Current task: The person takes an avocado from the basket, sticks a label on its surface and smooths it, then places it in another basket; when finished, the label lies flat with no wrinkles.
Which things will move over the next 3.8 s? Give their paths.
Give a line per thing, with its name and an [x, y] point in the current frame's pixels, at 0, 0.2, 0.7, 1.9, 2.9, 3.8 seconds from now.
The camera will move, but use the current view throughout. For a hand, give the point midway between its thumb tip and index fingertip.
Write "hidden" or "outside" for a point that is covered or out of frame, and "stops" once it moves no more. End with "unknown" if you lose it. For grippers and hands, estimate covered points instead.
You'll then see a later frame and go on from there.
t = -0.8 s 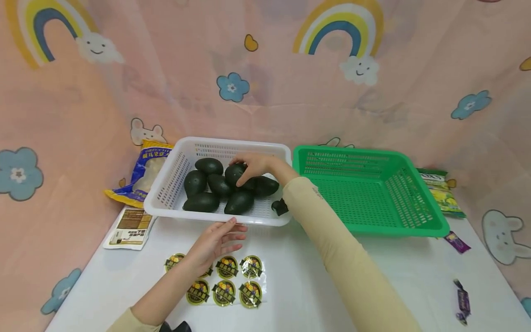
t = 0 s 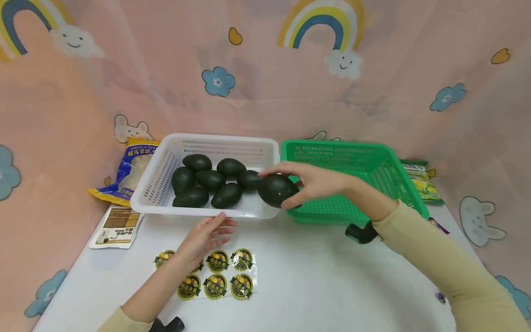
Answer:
dark green avocado: [277, 190] [293, 230] [294, 254] [295, 250] stops
round black and yellow label: [241, 259] [241, 259] [241, 259] [241, 259] [272, 258] [293, 249]
clear sticker backing sheet: [204, 274] [204, 274] [204, 274] [204, 272] [219, 278] [218, 281]
left hand: [231, 218] [231, 218] [230, 217] [234, 256] [263, 263] [283, 254]
right hand: [271, 191] [288, 228] [290, 256] [285, 247] [281, 255] [308, 249]

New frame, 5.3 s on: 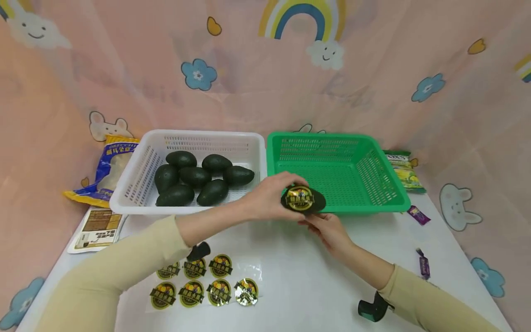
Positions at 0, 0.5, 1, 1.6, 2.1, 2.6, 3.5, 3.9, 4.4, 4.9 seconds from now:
dark green avocado: [303, 199] [302, 194] [322, 194] stops
dark green avocado: [238, 175] [238, 175] [238, 175] [238, 175] [238, 179] [245, 174] [288, 250] [288, 252] [284, 250] [284, 250]
round black and yellow label: [300, 197] [294, 196] [325, 192] stops
round black and yellow label: [221, 266] [221, 266] [221, 266] [221, 266] [221, 266] [221, 266] [221, 266] [221, 266] [240, 269] [257, 251]
clear sticker backing sheet: [206, 280] [206, 280] [206, 280] [206, 280] [206, 280] [206, 280] [206, 280] [206, 280] [226, 283] [231, 286]
left hand: [307, 205] [309, 188] [248, 234] [231, 217] [230, 217] [231, 216] [231, 217] [227, 248] [230, 271] [242, 265]
right hand: [304, 216] [300, 215] [286, 226] [216, 158] [230, 179] [239, 175] [284, 253] [283, 249] [259, 262] [269, 252]

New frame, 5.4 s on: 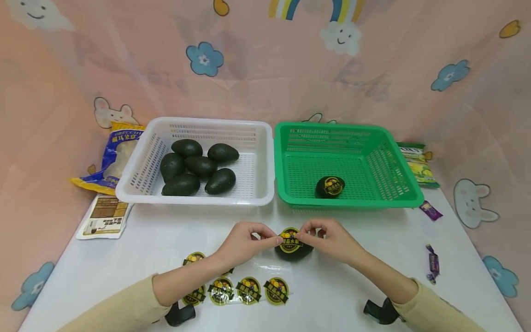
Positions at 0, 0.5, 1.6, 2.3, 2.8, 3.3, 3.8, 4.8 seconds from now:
dark green avocado: [294, 245] [293, 244] [304, 211] [321, 167] stops
dark green avocado: [223, 153] [223, 153] [223, 153] [223, 153] [223, 153] [223, 156] [224, 153] [301, 245]
round black and yellow label: [290, 241] [294, 244] [299, 211] [326, 163] stops
left hand: [281, 242] [287, 245] [310, 216] [299, 220] [236, 209] stops
right hand: [300, 239] [304, 239] [310, 210] [302, 213] [228, 161] [221, 145] [220, 151] [299, 246]

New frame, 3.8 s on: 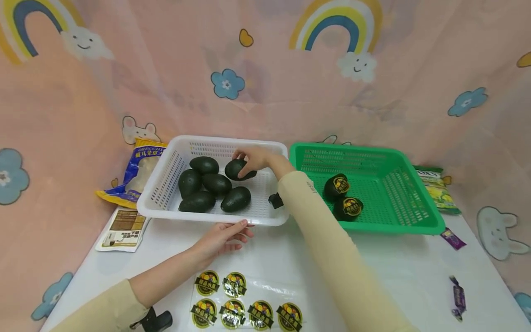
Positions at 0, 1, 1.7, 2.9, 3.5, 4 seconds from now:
dark green avocado: [241, 170] [316, 265] stops
round black and yellow label: [234, 284] [234, 284] [240, 281] [300, 262] [315, 270] [316, 265]
clear sticker backing sheet: [247, 299] [247, 299] [252, 297] [273, 310] stops
left hand: [251, 226] [252, 224] [234, 284] [290, 263] [304, 271] [316, 270]
right hand: [237, 167] [314, 267] [304, 260] [309, 257] [326, 264] [324, 271]

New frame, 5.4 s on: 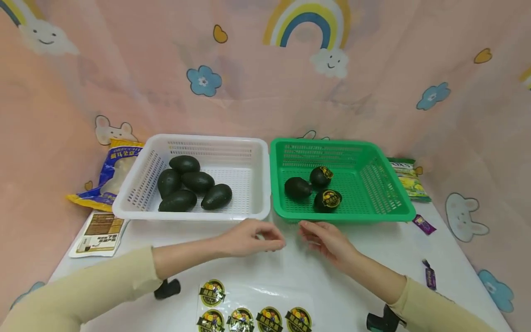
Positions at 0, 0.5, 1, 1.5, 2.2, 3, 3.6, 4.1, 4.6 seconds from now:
dark green avocado: [217, 196] [217, 196] [219, 200] [222, 199] [230, 186] [286, 257] [283, 257] [280, 253] [280, 253]
round black and yellow label: [212, 292] [212, 292] [212, 292] [212, 292] [212, 292] [212, 292] [228, 287] [253, 286] [275, 261]
clear sticker backing sheet: [256, 307] [256, 307] [256, 307] [256, 307] [256, 307] [256, 307] [268, 308] [291, 293] [288, 311]
left hand: [285, 242] [227, 221] [227, 223] [227, 224] [227, 223] [229, 225] [233, 293] [255, 290] [257, 277]
right hand: [299, 228] [211, 166] [217, 189] [217, 197] [225, 190] [283, 256] [270, 261] [265, 280] [284, 258]

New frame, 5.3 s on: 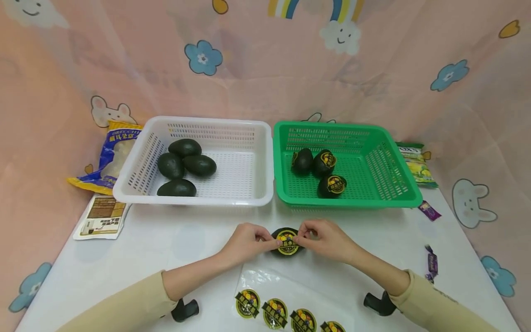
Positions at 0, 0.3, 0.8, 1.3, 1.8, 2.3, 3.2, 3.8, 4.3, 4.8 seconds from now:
dark green avocado: [287, 242] [287, 240] [288, 242] [312, 180] [312, 188] stops
dark green avocado: [200, 165] [200, 165] [200, 165] [200, 165] [200, 165] [200, 165] [198, 170] [282, 173] [312, 239] [307, 237]
round black and yellow label: [287, 243] [287, 239] [286, 243] [310, 181] [317, 183] stops
left hand: [279, 247] [286, 238] [293, 243] [317, 184] [287, 230] [231, 209] stops
right hand: [299, 241] [297, 236] [310, 211] [312, 209] [300, 216] [223, 156] [195, 169] [278, 171] [312, 239] [305, 237]

